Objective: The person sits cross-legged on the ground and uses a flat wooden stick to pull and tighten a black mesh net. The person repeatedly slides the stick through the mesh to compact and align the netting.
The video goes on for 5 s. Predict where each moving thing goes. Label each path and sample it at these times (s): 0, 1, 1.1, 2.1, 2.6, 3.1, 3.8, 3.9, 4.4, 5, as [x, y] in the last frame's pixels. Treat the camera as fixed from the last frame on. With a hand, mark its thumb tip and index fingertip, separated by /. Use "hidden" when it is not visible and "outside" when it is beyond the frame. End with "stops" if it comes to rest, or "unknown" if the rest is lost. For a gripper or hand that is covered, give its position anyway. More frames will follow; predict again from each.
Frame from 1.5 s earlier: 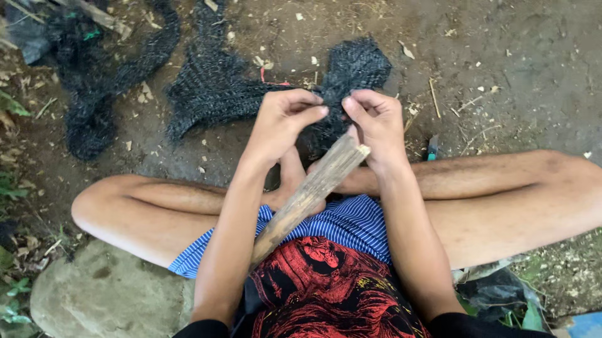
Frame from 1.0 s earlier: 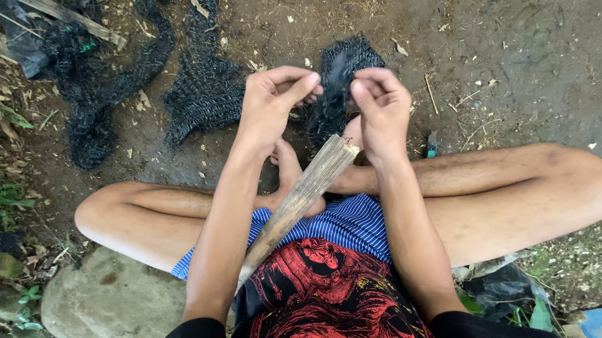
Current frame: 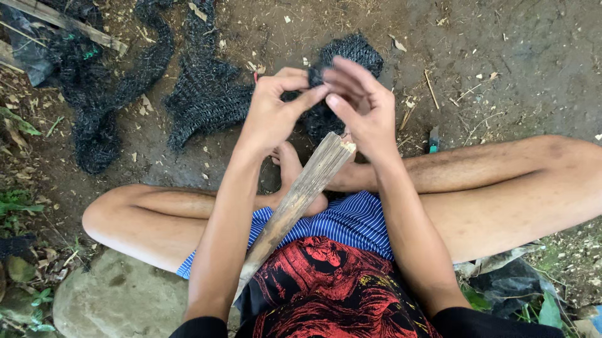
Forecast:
flat wooden stick: [293, 204] [293, 204] [293, 204] [297, 210] [313, 203] [337, 186] [351, 177] [364, 160] [271, 260] [271, 264]
black mesh net: [226, 96] [258, 98] [258, 98] [269, 98] [276, 97] [282, 93] [284, 94] [284, 94] [286, 98] [289, 97]
left hand: [327, 89]/[330, 76] [320, 134]/[325, 120] [318, 136]/[325, 122] [330, 152]/[334, 137] [327, 147]/[343, 190] [341, 152]/[354, 163] [354, 154]/[352, 148] [357, 159]/[358, 150] [365, 160]/[358, 150] [388, 165]/[385, 157]
right hand: [325, 98]/[330, 62] [354, 139]/[354, 122] [356, 139]/[357, 125] [370, 157]/[374, 148] [365, 169]/[378, 164] [367, 177]/[376, 170] [366, 186]/[384, 166] [370, 190]/[395, 162] [376, 179]/[375, 169] [441, 188]/[419, 173]

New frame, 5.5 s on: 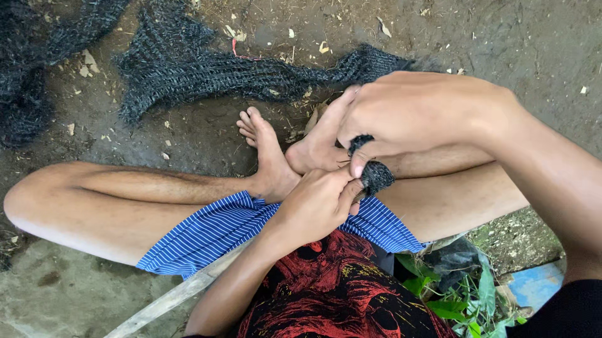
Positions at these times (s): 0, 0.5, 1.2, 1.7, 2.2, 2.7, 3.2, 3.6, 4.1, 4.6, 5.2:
flat wooden stick: [221, 264] [223, 271] [208, 282] [214, 279] [191, 281] [204, 265] [236, 235] [300, 184] [302, 187] [306, 189] [233, 257]
left hand: [358, 183]/[360, 190] [358, 182]/[348, 205] [355, 199]/[345, 214] [359, 199]/[335, 204] [331, 184]/[323, 194] [334, 173]/[333, 154] [326, 163]/[321, 141] [307, 181]/[258, 113] [327, 192]/[318, 212] [323, 203]/[310, 220] [315, 177]/[302, 149]
right hand: [366, 168]/[362, 143] [344, 171]/[367, 166] [336, 153]/[325, 148] [338, 141]/[321, 148] [345, 186]/[355, 185] [348, 195]/[342, 187] [337, 154]/[334, 164] [336, 164]/[324, 165] [339, 163]/[330, 164] [345, 167]/[327, 167] [344, 175]/[350, 181]

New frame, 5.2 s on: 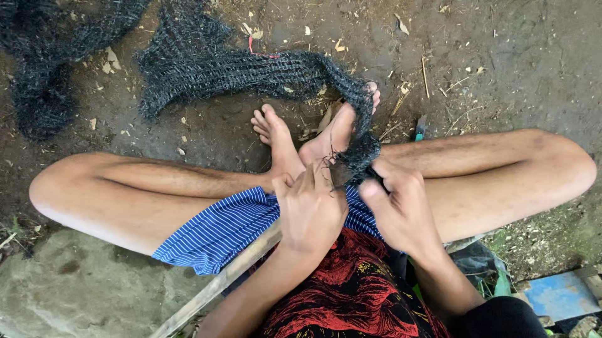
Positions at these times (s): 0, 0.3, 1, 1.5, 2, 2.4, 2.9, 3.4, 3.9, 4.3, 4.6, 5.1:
flat wooden stick: [249, 255] [225, 271] [263, 234] [278, 226] [284, 255] [323, 194] [273, 247] [267, 245] [267, 253] [317, 173] [262, 257] [266, 245]
left hand: [332, 179]/[320, 151] [360, 203]/[344, 135] [336, 161]/[339, 110] [339, 164]/[344, 151] [362, 193]/[363, 159] [350, 192]/[327, 160] [359, 126]/[369, 109] [348, 183]/[346, 106] [348, 197]/[326, 112] [349, 172]/[355, 116] [362, 189]/[324, 156] [355, 185]/[354, 107]
right hand: [362, 177]/[367, 183] [353, 177]/[347, 172] [345, 172]/[338, 169] [356, 166]/[357, 165] [373, 177]/[366, 185] [369, 178]/[358, 174] [345, 173]/[342, 173] [347, 164]/[343, 164] [354, 162]/[352, 174] [358, 180]/[360, 159] [352, 178]/[360, 175] [351, 167]/[341, 163]

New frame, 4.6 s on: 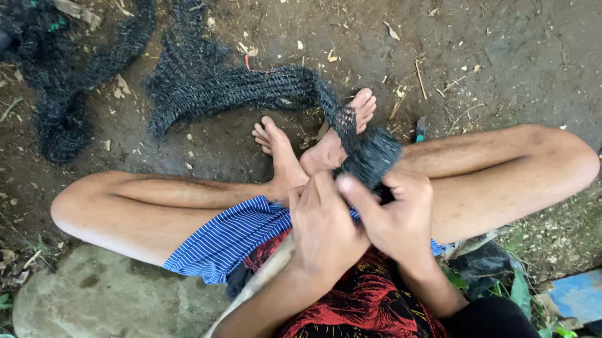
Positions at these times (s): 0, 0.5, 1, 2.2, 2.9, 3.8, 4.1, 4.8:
flat wooden stick: [273, 265] [276, 253] [282, 255] [337, 196] [285, 250] [285, 205] [157, 124] outside
black mesh net: [260, 88] [260, 87] [261, 88] [262, 89] [262, 89] [257, 85] [270, 53] outside
left hand: [367, 193]/[327, 162] [359, 189]/[353, 113] [355, 186]/[354, 144] [379, 210]/[348, 114] [338, 154]/[337, 135] [315, 126]/[312, 167] outside [315, 15]/[355, 41]
right hand: [358, 182]/[367, 180] [356, 172]/[346, 168] [359, 159]/[357, 155] [354, 178]/[351, 187] [351, 162]/[339, 160] [326, 147]/[315, 137] [283, 162]/[248, 124] [134, 188]/[106, 164]

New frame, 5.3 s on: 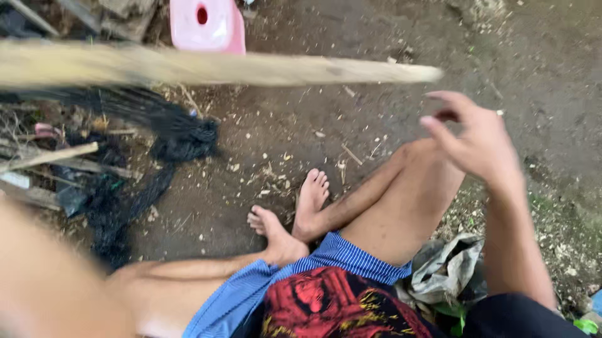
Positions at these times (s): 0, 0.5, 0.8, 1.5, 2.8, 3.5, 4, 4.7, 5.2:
flat wooden stick: [188, 67] [342, 164] [315, 184] [294, 150] [292, 166] [272, 169] [286, 182] [260, 178] [282, 164]
black mesh net: [165, 122] [196, 139] [196, 148] [172, 145] [215, 165] [215, 167] [218, 173] [208, 169] [214, 165]
left hand: [66, 165]/[94, 139] [182, 175]/[220, 152] [220, 183]/[255, 164] [216, 150]/[213, 142] [264, 187]/[260, 200] [259, 187]/[265, 196] [260, 190]/[269, 191] [243, 182]/[244, 182] [241, 191]/[243, 202]
right hand: [419, 125]/[423, 97] [424, 143]/[415, 113] [306, 187]/[305, 176] [297, 155]/[310, 167] [285, 174]/[280, 153] [272, 170]/[264, 157] [276, 168]/[286, 183] [257, 190]/[256, 186] [281, 166]/[289, 177]

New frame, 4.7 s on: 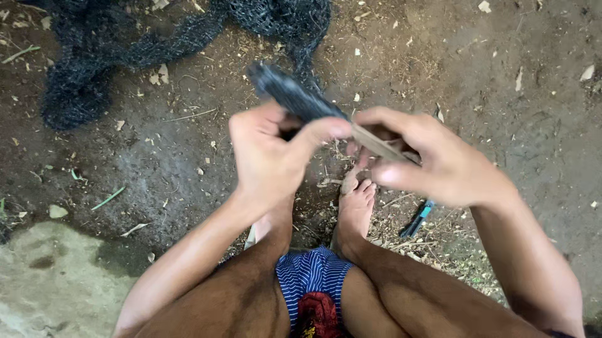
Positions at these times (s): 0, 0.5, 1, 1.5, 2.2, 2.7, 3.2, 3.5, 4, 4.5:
flat wooden stick: [381, 147] [400, 121] [403, 174] [408, 210] [385, 178] [406, 216] [381, 141] [398, 143] [399, 180] [378, 125]
black mesh net: [299, 61] [302, 50] [302, 82] [304, 97] [301, 85] [313, 108] [303, 76] [315, 67] [307, 90] [312, 71]
left hand: [343, 125]/[339, 122] [326, 133]/[313, 143] [335, 164]/[319, 174] [348, 179]/[355, 168] [337, 163]/[326, 181] [349, 212]/[367, 159] [322, 129]/[328, 140] [335, 146]/[335, 152] [349, 158]/[353, 141] [317, 127]/[308, 147]
right hand: [373, 174]/[357, 144] [400, 127]/[391, 144] [401, 157]/[395, 191] [402, 185]/[421, 230] [382, 169]/[371, 182] [393, 198]/[378, 228] [382, 145]/[375, 155] [405, 143]/[392, 152] [394, 168]/[387, 206] [382, 131]/[374, 147]

